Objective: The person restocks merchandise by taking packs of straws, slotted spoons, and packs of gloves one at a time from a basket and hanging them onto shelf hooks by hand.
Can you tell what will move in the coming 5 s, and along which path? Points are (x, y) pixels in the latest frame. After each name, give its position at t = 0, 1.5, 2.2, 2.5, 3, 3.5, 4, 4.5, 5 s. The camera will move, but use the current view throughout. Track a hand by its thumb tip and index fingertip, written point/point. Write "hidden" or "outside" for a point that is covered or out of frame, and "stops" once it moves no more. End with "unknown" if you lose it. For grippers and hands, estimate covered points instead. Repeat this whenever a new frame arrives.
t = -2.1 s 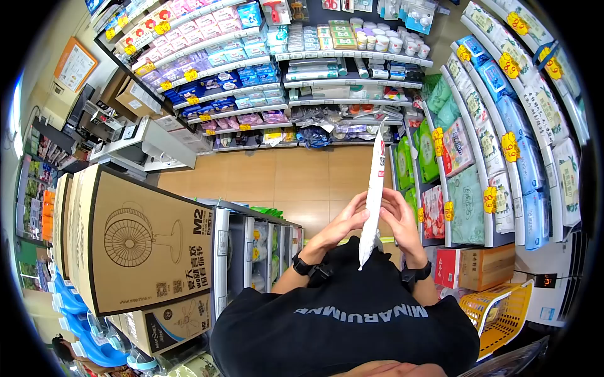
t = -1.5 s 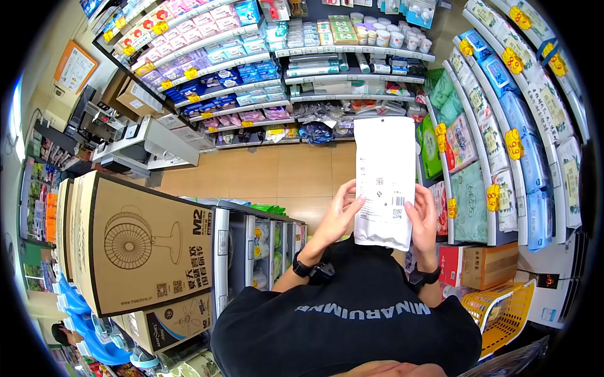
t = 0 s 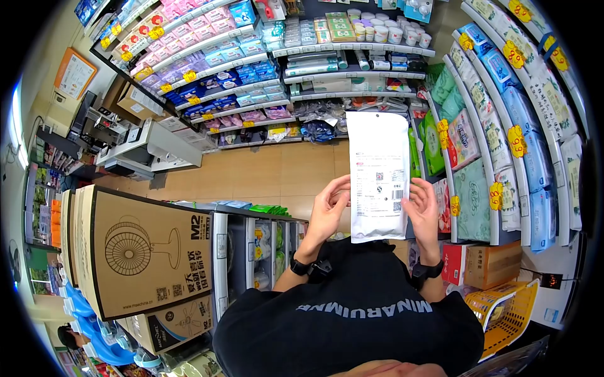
white pack of bent straws: (378, 176) (366, 182) (377, 131) (382, 81) (392, 34) outside outside outside outside
left hand: (350, 194)/(352, 177) (348, 198)/(337, 179) (358, 145)/(355, 139) (365, 98)/(360, 91) (387, 70)/(377, 62) (355, 10)/(341, 3) outside outside outside
right hand: (403, 201)/(412, 180) (390, 206)/(391, 189) (393, 176)/(392, 156) (402, 120)/(400, 102) (412, 68)/(412, 54) (378, 0)/outside outside outside outside

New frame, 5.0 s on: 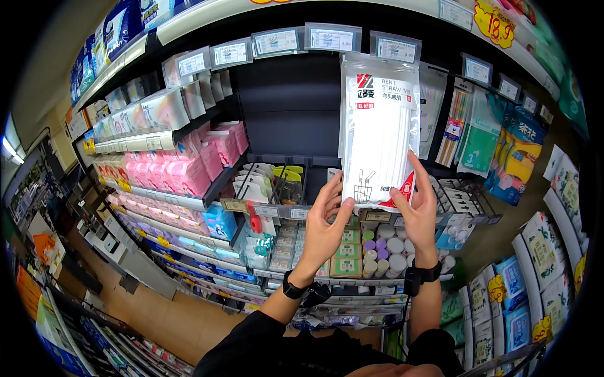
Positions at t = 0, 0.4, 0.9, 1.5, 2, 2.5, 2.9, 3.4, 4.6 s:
left hand: (351, 201)/(339, 174) (340, 217)/(319, 188) (349, 307)/(347, 279) outside/(358, 372) outside outside unknown
right hand: (394, 191)/(410, 154) (391, 188)/(404, 155) (406, 324)/(406, 290) outside/(414, 365) outside unknown

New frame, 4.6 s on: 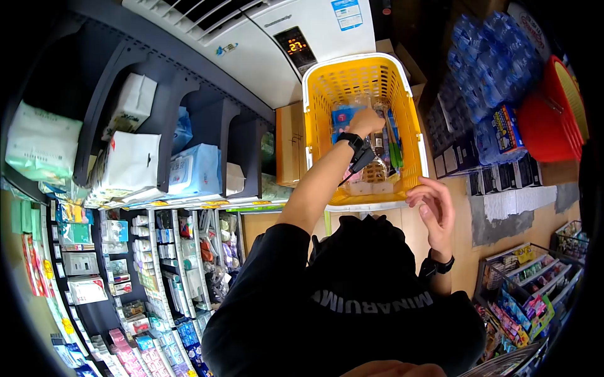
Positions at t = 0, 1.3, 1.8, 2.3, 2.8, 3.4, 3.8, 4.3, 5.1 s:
steel ladle in clear plastic wrap: (378, 139) (375, 134) (346, 120) (203, 222) (169, 298) (164, 347) (167, 359) (150, 341) (119, 325)
left hand: (384, 123)/(372, 118) (385, 135)/(353, 120) (361, 125)/(332, 105) (234, 244)/(230, 183) (205, 312)/(189, 286) (212, 347)/(209, 344) (209, 357)/(207, 354) (162, 356)/(161, 355) (106, 327)/(106, 328)
right hand: (421, 206)/(421, 178) (418, 195)/(416, 172) (407, 173)/(400, 157) (316, 219)/(306, 215) (248, 274)/(242, 267) (202, 328)/(201, 325) (197, 343)/(195, 339) (176, 327)/(173, 324) (138, 311)/(137, 309)

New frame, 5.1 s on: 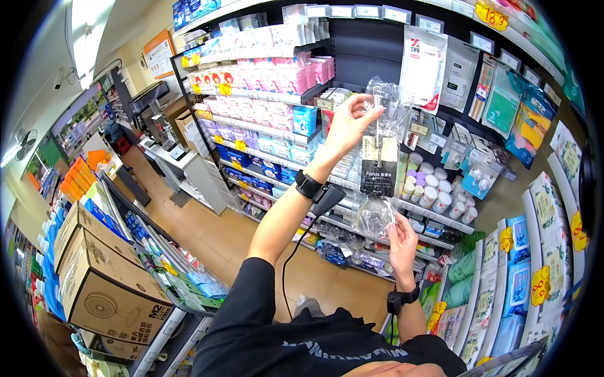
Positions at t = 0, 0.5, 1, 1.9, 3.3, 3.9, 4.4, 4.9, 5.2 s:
steel ladle in clear plastic wrap: (380, 158) (359, 126) (348, 85) (350, 65) (370, 59) (372, 56) (368, 55) (361, 53) (361, 53)
left hand: (382, 111)/(372, 99) (358, 85)/(354, 81) (347, 57)/(347, 56) (348, 34)/(349, 34) (310, 108)/(318, 100) (295, 135)/(303, 133) (297, 141)/(303, 140) (309, 144)/(316, 139) (323, 168)/(330, 163)
right hand: (390, 225)/(392, 213) (373, 182)/(375, 172) (357, 131)/(361, 124) (358, 102)/(362, 98) (375, 87)/(377, 85) (374, 80)/(377, 78) (374, 81)/(380, 80) (340, 119)/(341, 111) (356, 181)/(354, 172)

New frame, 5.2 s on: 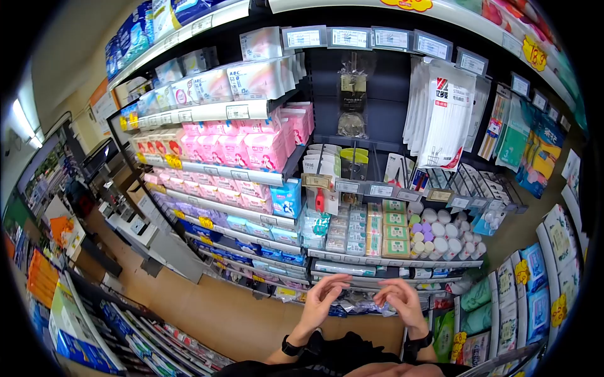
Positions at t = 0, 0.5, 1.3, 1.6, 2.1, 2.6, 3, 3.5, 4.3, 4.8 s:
left hand: (340, 288)/(346, 276) (367, 342)/(371, 331) outside outside outside unknown
right hand: (388, 296)/(381, 282) (411, 349)/(405, 334) outside outside unknown

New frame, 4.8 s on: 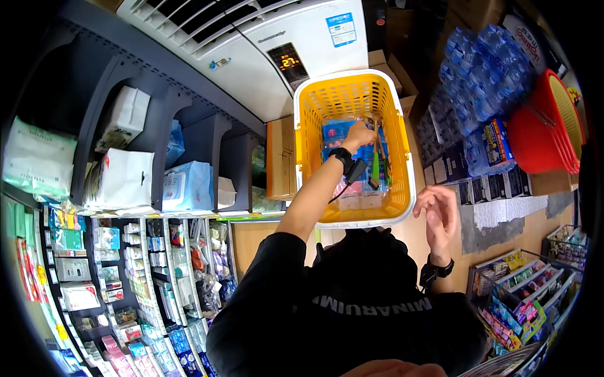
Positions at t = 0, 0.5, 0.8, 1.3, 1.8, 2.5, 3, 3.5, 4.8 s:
slotted spoon with green handle: (376, 151) (340, 163) (289, 226) (249, 311) (219, 351) (196, 367) (167, 353) (143, 330) (99, 332)
left hand: (374, 136)/(368, 140) (338, 152)/(341, 154) (291, 215)/(292, 213) (248, 295)/(251, 291) (217, 345)/(223, 341) (212, 365)/(211, 361) (184, 352)/(183, 350) (157, 329)/(157, 327) (126, 337)/(123, 340)
right hand: (430, 212)/(431, 186) (372, 181)/(366, 169) (309, 217)/(295, 209) (258, 289)/(239, 293) (229, 340)/(223, 340) (209, 363)/(206, 361) (177, 351)/(177, 349) (152, 328)/(151, 327) (104, 329)/(103, 329)

